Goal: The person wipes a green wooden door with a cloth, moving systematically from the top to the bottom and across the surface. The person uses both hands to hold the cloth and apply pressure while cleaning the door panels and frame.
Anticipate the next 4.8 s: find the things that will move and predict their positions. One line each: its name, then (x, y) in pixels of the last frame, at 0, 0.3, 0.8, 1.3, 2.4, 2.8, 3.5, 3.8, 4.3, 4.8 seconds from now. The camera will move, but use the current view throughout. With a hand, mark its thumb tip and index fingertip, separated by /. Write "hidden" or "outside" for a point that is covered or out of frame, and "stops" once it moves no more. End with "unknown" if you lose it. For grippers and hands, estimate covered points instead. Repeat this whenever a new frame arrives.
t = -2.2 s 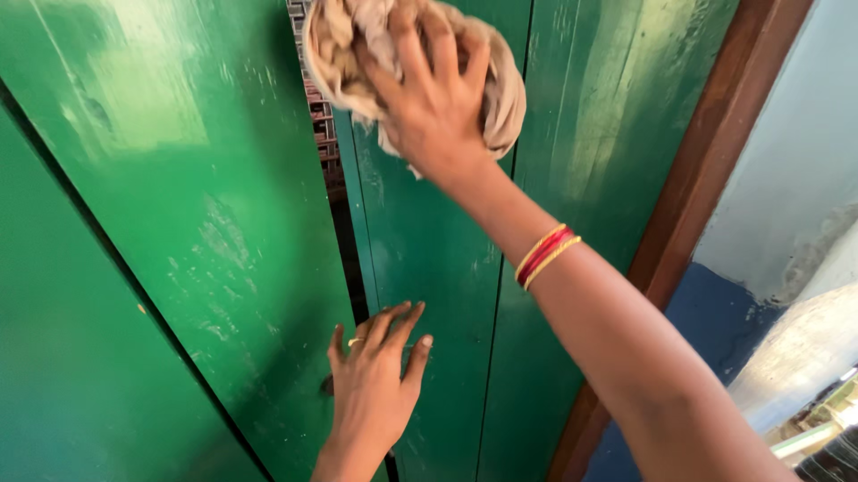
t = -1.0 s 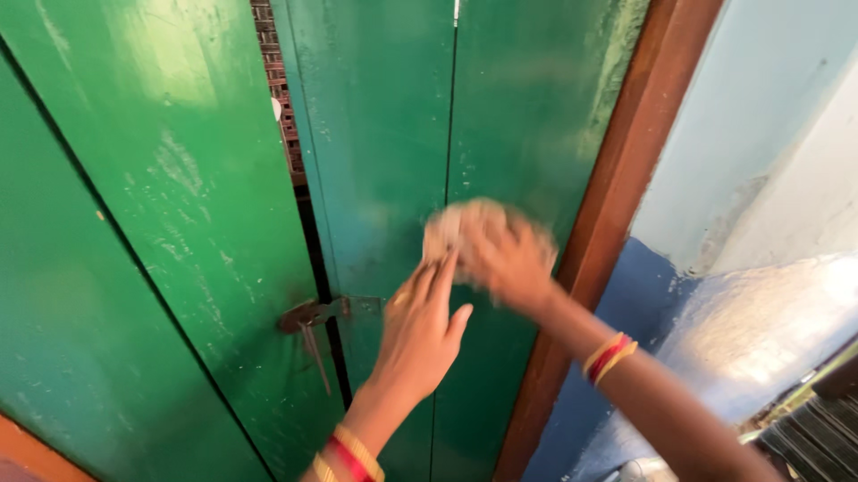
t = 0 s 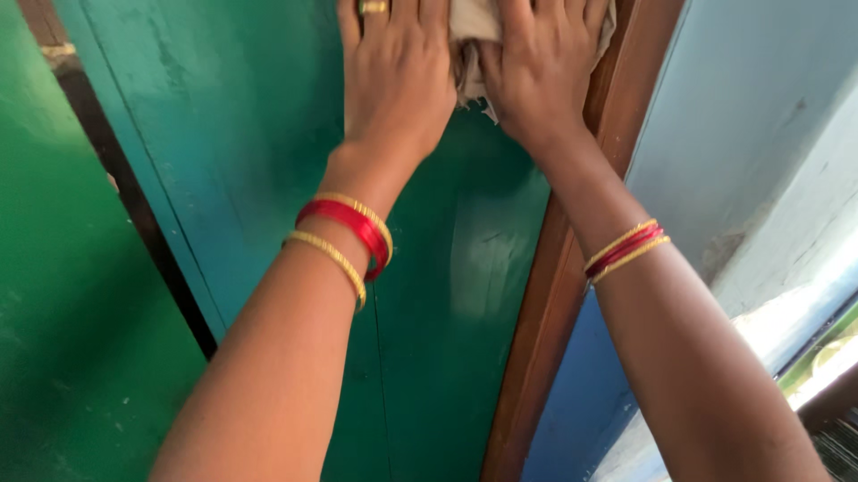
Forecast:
beige cloth: (477, 29) (478, 76) (457, 266) (441, 405) hidden hidden hidden hidden outside outside
left hand: (441, 36)/outside (455, 108)/(442, 39) (438, 287)/(438, 253) (418, 433)/(430, 395) unknown
right hand: (494, 34)/outside (481, 100)/(472, 42) (464, 285)/(448, 265) (456, 424)/(439, 402) unknown

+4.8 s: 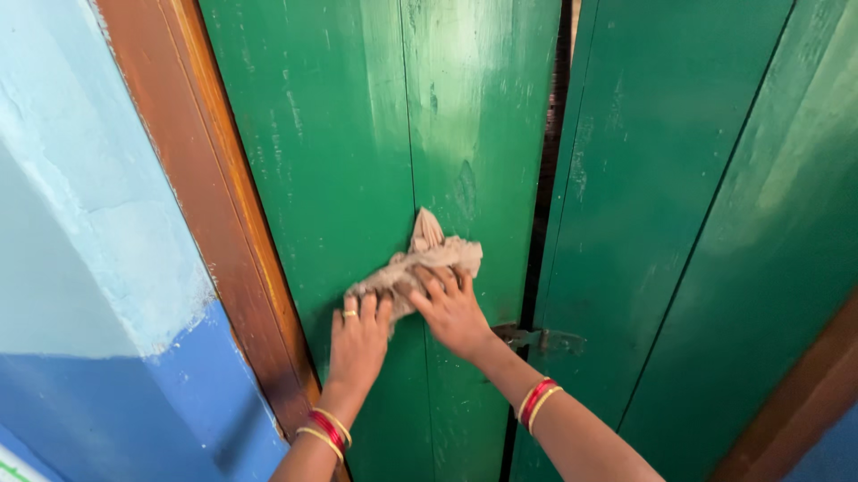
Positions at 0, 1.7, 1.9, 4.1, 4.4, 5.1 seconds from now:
beige cloth: (417, 268) hidden outside hidden (374, 75) (374, 378)

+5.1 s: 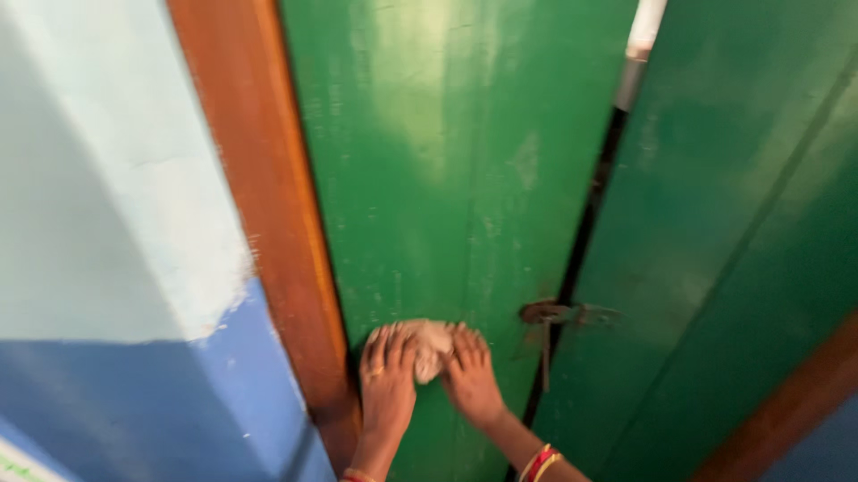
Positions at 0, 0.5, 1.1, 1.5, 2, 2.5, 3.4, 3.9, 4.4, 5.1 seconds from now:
beige cloth: (428, 345) (579, 381) outside outside outside outside (689, 345) (798, 394) (730, 383) (734, 407)
left hand: (405, 367)/(409, 341) (561, 379)/(565, 343) (738, 285)/(754, 231) (828, 232)/(855, 186) (812, 234)/(834, 189) (800, 230)/(820, 189) (589, 362)/(574, 362) (713, 391)/(726, 376) (714, 366)/(716, 340) (620, 372)/(631, 370)
right hand: (444, 375)/(443, 348) (580, 391)/(596, 355) outside outside outside outside (744, 321)/(731, 311) outside/(836, 318) (851, 397)/(849, 355) (844, 361)/(827, 339)

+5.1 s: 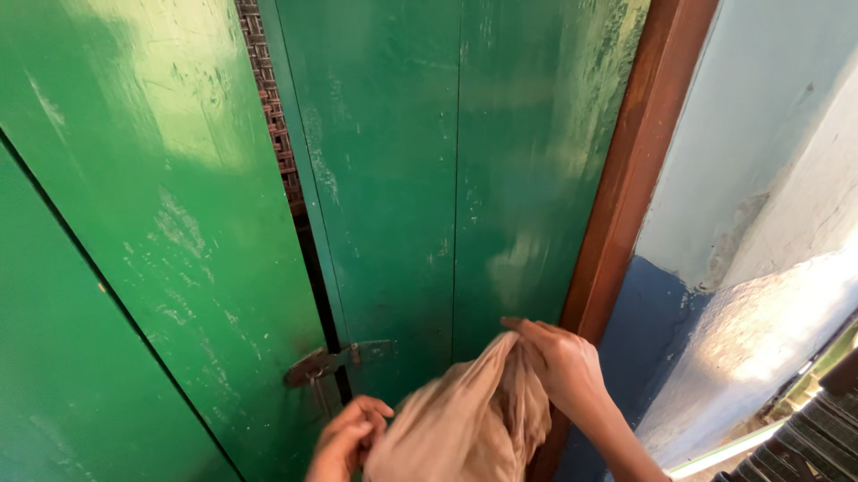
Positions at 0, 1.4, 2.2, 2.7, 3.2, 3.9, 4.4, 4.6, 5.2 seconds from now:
beige cloth: (463, 422) (453, 399) (477, 424) (466, 412) (455, 401) (475, 369) (496, 43) (495, 39) (458, 268)
left hand: (367, 426)/(385, 413) (376, 377)/(409, 357) (424, 402)/(433, 404) (390, 349)/(386, 330) (419, 379)/(419, 365) (449, 335)/(411, 283) (407, 312)/(385, 244) stops
right hand: (522, 344)/(510, 326) (512, 403)/(495, 383) (491, 378)/(491, 348) (503, 375)/(490, 365) (501, 370)/(508, 366) (491, 359)/(479, 326) (453, 49)/outside (456, 56)/outside (439, 295)/(423, 267)

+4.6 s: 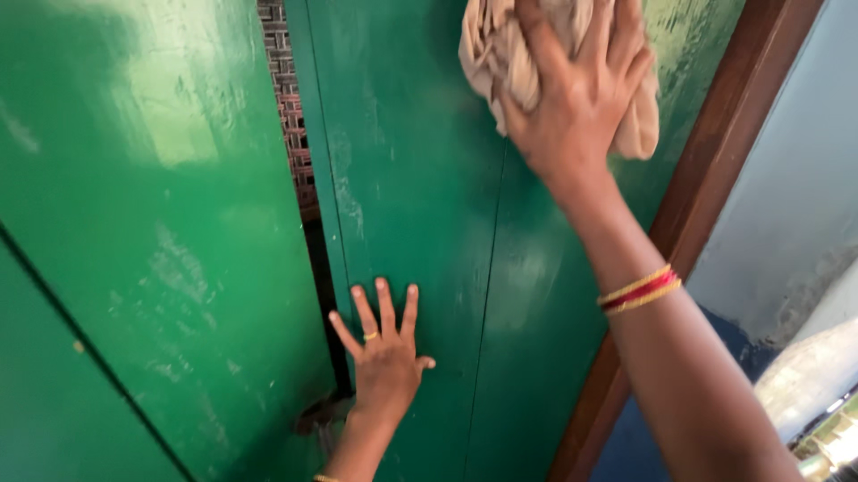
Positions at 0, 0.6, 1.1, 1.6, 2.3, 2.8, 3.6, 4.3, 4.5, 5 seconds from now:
beige cloth: (560, 67) (494, 317) (475, 132) (442, 44) (427, 330) (657, 52) (566, 357) (638, 168) (720, 56) (431, 109)
left hand: (433, 362)/(413, 283) (429, 358)/(418, 284) (427, 366)/(417, 287) (427, 365)/(417, 290) (395, 365)/(355, 317) (503, 271)/(492, 210) (531, 242)/(536, 190) (530, 251)/(534, 197) (530, 251)/(535, 197) (516, 253)/(532, 204)
right hand: (509, 85)/(522, 6) (470, 345)/(455, 316) (451, 163)/(415, 138) (400, 61)/(388, 8) (410, 370)/(384, 351) (611, 71)/outside (535, 374)/(553, 353) (603, 196)/(642, 150) (671, 87)/(736, 15) (395, 146)/(377, 101)

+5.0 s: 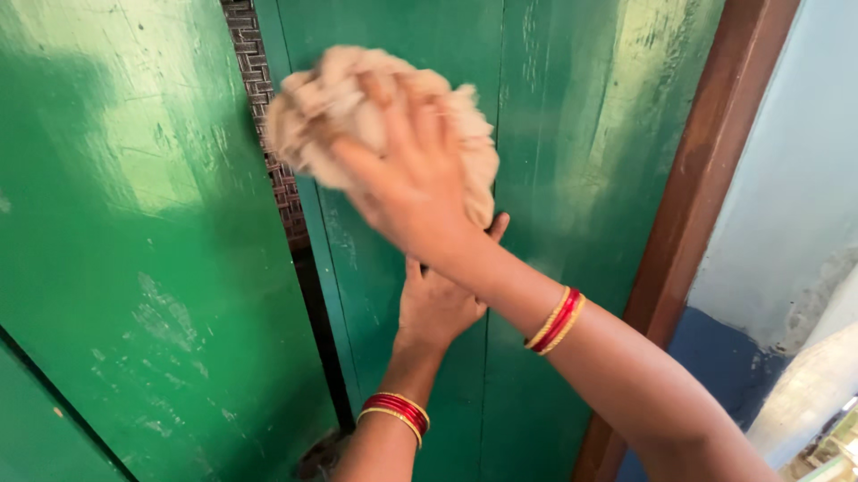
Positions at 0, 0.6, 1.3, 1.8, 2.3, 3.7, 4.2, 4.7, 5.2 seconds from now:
beige cloth: (382, 131) (612, 49) (479, 92) (374, 126) (378, 166) outside outside outside (7, 310)
left hand: (490, 270)/(502, 220) (501, 268)/(499, 216) (493, 271)/(492, 222) (478, 292)/(473, 255) (73, 429)/(141, 369) outside outside outside outside
right hand: (350, 171)/(321, 128) (592, 77)/(613, 27) unknown

